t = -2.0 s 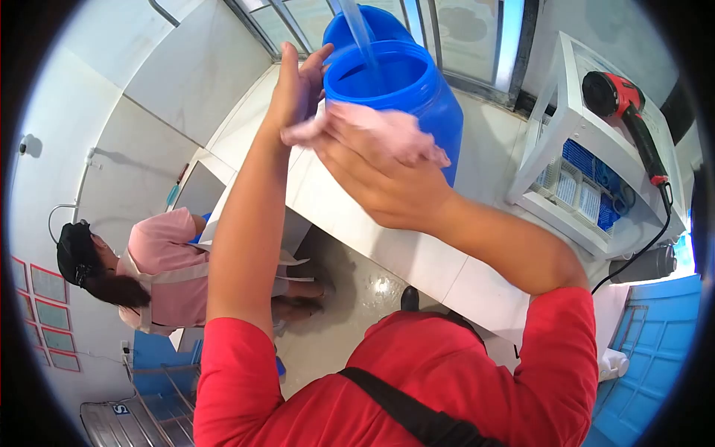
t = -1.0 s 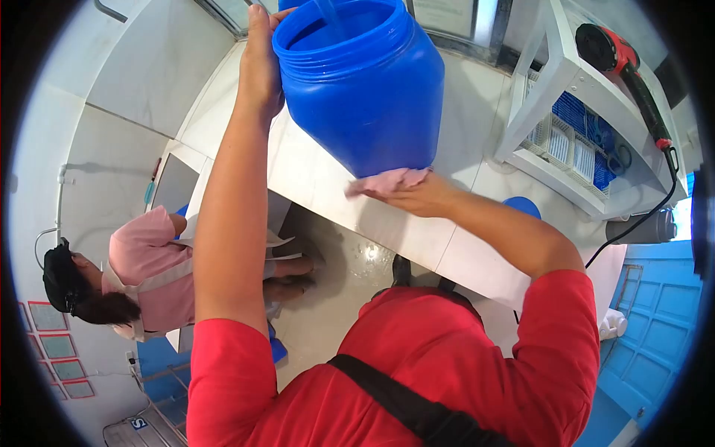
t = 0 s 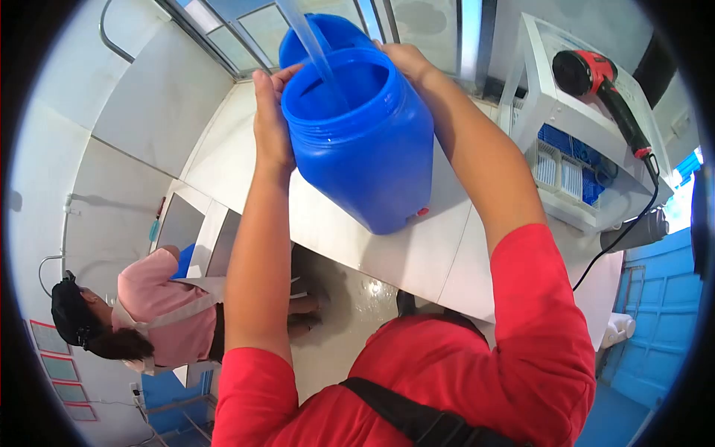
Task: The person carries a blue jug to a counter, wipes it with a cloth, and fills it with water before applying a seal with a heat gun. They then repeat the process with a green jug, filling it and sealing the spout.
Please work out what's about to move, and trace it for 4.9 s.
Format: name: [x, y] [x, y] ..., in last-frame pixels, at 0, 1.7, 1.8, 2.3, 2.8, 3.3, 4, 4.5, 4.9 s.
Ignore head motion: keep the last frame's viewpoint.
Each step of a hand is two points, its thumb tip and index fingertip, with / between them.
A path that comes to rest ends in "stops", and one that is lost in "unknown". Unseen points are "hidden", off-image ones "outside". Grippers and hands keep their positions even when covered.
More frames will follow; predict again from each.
large blue water jug: [363, 134] [368, 160] [368, 160] [363, 150] [360, 144] [363, 127] [351, 131] [341, 143] [349, 145]
pink cloth: hidden [355, 309] [308, 270] [292, 150] [331, 209] [285, 60] [285, 60] [287, 66] [334, 204]
left hand: [253, 69]/[306, 68] [381, 292]/[390, 274] [341, 245]/[338, 222] [276, 101]/[292, 89] [284, 148]/[294, 124] [277, 29]/[294, 31] [268, 85]/[288, 61] [262, 77]/[306, 69] [330, 207]/[341, 189]
right hand: [368, 43]/[359, 52] [422, 207]/[426, 170] [437, 149]/[450, 110] [424, 122]/[411, 79] [427, 123]/[412, 79] [435, 120]/[417, 76] [436, 121]/[414, 79] [427, 125]/[408, 81] [434, 126]/[411, 84]

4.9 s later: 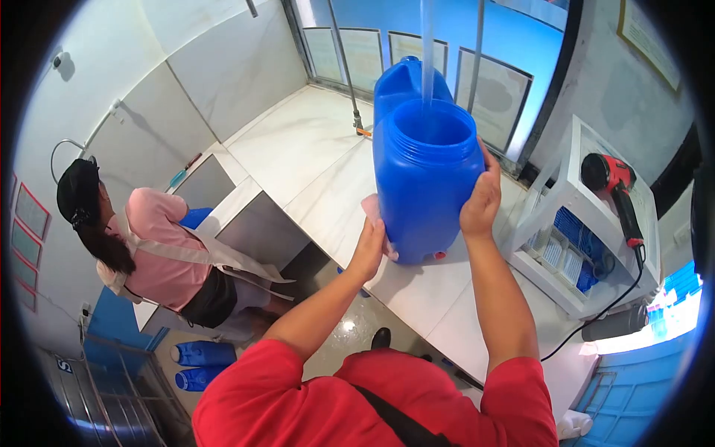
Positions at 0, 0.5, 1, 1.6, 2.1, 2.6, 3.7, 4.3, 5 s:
large blue water jug: [427, 168] [441, 163] [428, 171] [420, 169] [414, 175] stops
pink cloth: [375, 218] [469, 282] [485, 134] [473, 115] [462, 228] [410, 253] [494, 161] [479, 201] [478, 167]
left hand: [374, 218]/[385, 209] [450, 294]/[456, 238] [367, 110]/[396, 106] [359, 110]/[393, 111] [366, 109]/[401, 114] [368, 111]/[401, 116] [359, 111]/[393, 115] [363, 111]/[393, 112] [395, 169]/[380, 127]
right hand: [490, 176]/[479, 144] [470, 274]/[460, 251] [491, 137]/[471, 123] [492, 134]/[466, 123] [451, 231]/[450, 219] [417, 278]/[411, 264] [487, 175]/[469, 161] [478, 199]/[466, 202] [481, 165]/[472, 168]

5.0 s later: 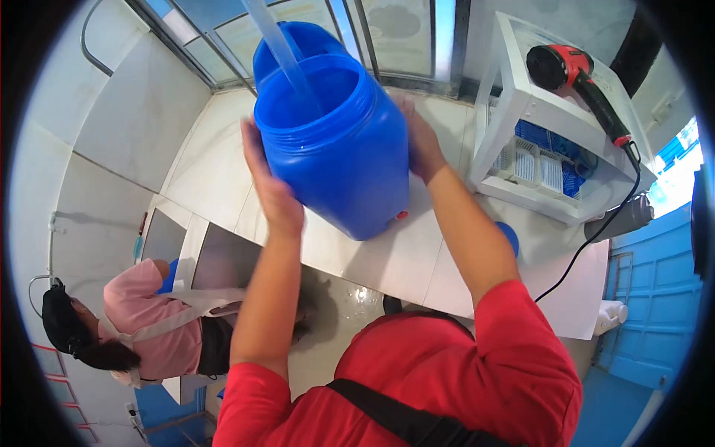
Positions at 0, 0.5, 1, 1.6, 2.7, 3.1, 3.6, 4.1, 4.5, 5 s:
large blue water jug: [335, 140] [319, 133] [322, 132] [332, 122] stops
pink cloth: [400, 110] [405, 130] hidden hidden [644, 146] stops
round blue lid: [507, 238] [507, 238] [507, 238] [507, 238] [449, 277] hidden hidden hidden hidden hidden
left hand: [283, 173]/[260, 123] [350, 204]/[300, 162] [347, 205]/[292, 162] [396, 238]/[342, 214] [473, 294]/[486, 274] [503, 404]/[515, 403] outside outside outside outside
right hand: [403, 105]/[395, 112] [399, 173]/[400, 136] [614, 62]/[624, 57] [602, 119]/[607, 114] [491, 383]/[487, 384] [386, 435]/[379, 434] [415, 444]/[409, 440] outside [462, 400]/[462, 397] outside

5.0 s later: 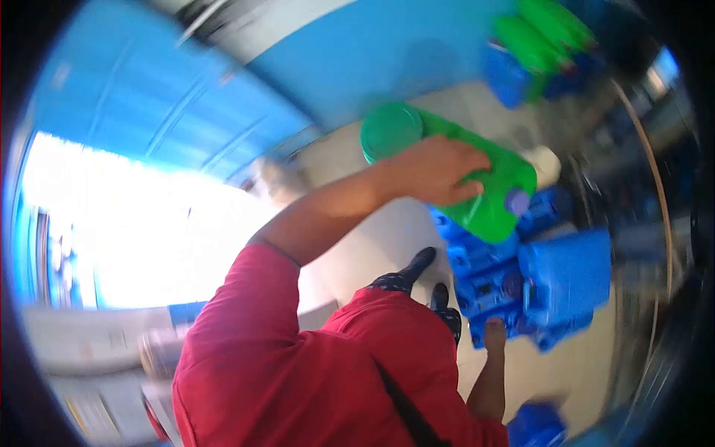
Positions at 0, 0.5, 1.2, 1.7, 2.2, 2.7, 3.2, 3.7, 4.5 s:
green water jug: [458, 168] [215, 352] [174, 411] [168, 403] stops
blue plastic shrink seal: hidden hidden hidden hidden hidden [200, 446] outside [170, 430] [168, 435]
left hand: [475, 192]/[482, 170] [185, 362]/[176, 344] [159, 427]/[150, 426] [189, 403]/[187, 401] [184, 384]/[183, 381] outside outside [176, 441]/[168, 439] [163, 442]/[153, 436]
right hand: [486, 322]/[489, 320] [352, 314]/[334, 278] [235, 405]/[216, 382] [236, 401]/[223, 391] [246, 394]/[233, 378] [205, 441]/[202, 439] outside/[188, 446] [167, 435]/[169, 431] [159, 436]/[158, 429]

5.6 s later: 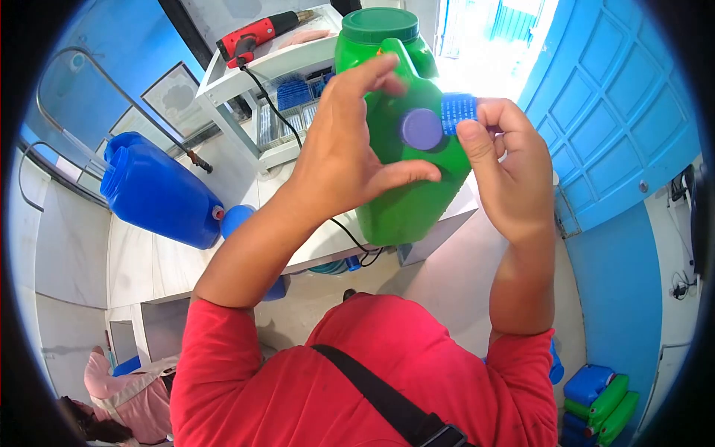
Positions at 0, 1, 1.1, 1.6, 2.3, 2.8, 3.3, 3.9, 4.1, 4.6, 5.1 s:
blue plastic shrink seal: [458, 113] [423, 129] [415, 127] [417, 128] [417, 128] [417, 128] [420, 129] [424, 130] [430, 131] [419, 129] [424, 135]
red and black heat gun: [252, 38] [252, 38] [252, 38] [252, 38] [225, 47] [190, 12] [501, 71] [626, 273] [603, 278] [547, 256] [538, 253]
left hand: [419, 158]/[394, 71] [408, 184]/[377, 78] [376, 176]/[324, 73] [209, 143]/[190, 142] [231, 169]/[207, 162] [170, 206]/[156, 193] [217, 153]/[174, 119] [420, 154]/[444, 58] [404, 152]/[477, 68] [386, 147]/[466, 70] [343, 151]/[401, 53]
right hand: [459, 123]/[472, 126] [421, 170]/[430, 130] [415, 176]/[433, 136] [560, 87]/[579, 68] [223, 46]/[245, 33] [184, 45]/[219, 20] [366, 237]/[349, 137] [599, 328]/[594, 287] [577, 330]/[573, 292] [526, 302]/[516, 275] [529, 308]/[511, 276]

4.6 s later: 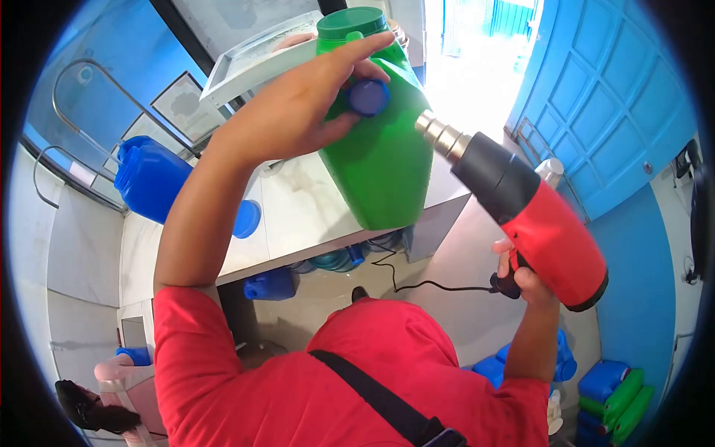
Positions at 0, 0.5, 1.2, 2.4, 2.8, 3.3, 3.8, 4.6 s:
green water jug: [375, 129] [375, 129] [375, 129] [375, 129] [375, 129] [375, 129] [352, 120] [404, 148]
blue plastic shrink seal: [369, 97] [374, 102] [374, 102] [374, 102] [374, 102] [374, 102] [388, 97] hidden
red and black heat gun: [527, 218] [517, 217] [529, 206] [340, 194] [209, 50] [216, 60] [226, 69] [226, 69]
left hand: [340, 115]/[387, 36] [303, 122]/[321, 32] [383, 139]/[385, 21] [249, 213]/[221, 194] [237, 246]/[224, 221] [226, 263]/[222, 238] [264, 221]/[268, 190] [370, 251]/[359, 243]
right hand: [508, 268]/[497, 241] [510, 273]/[493, 243] [523, 263]/[497, 236] [340, 263]/[326, 216] [206, 68]/[224, 58] [221, 62]/[240, 50] [387, 66]/[396, 40] [435, 54]/[433, 39]

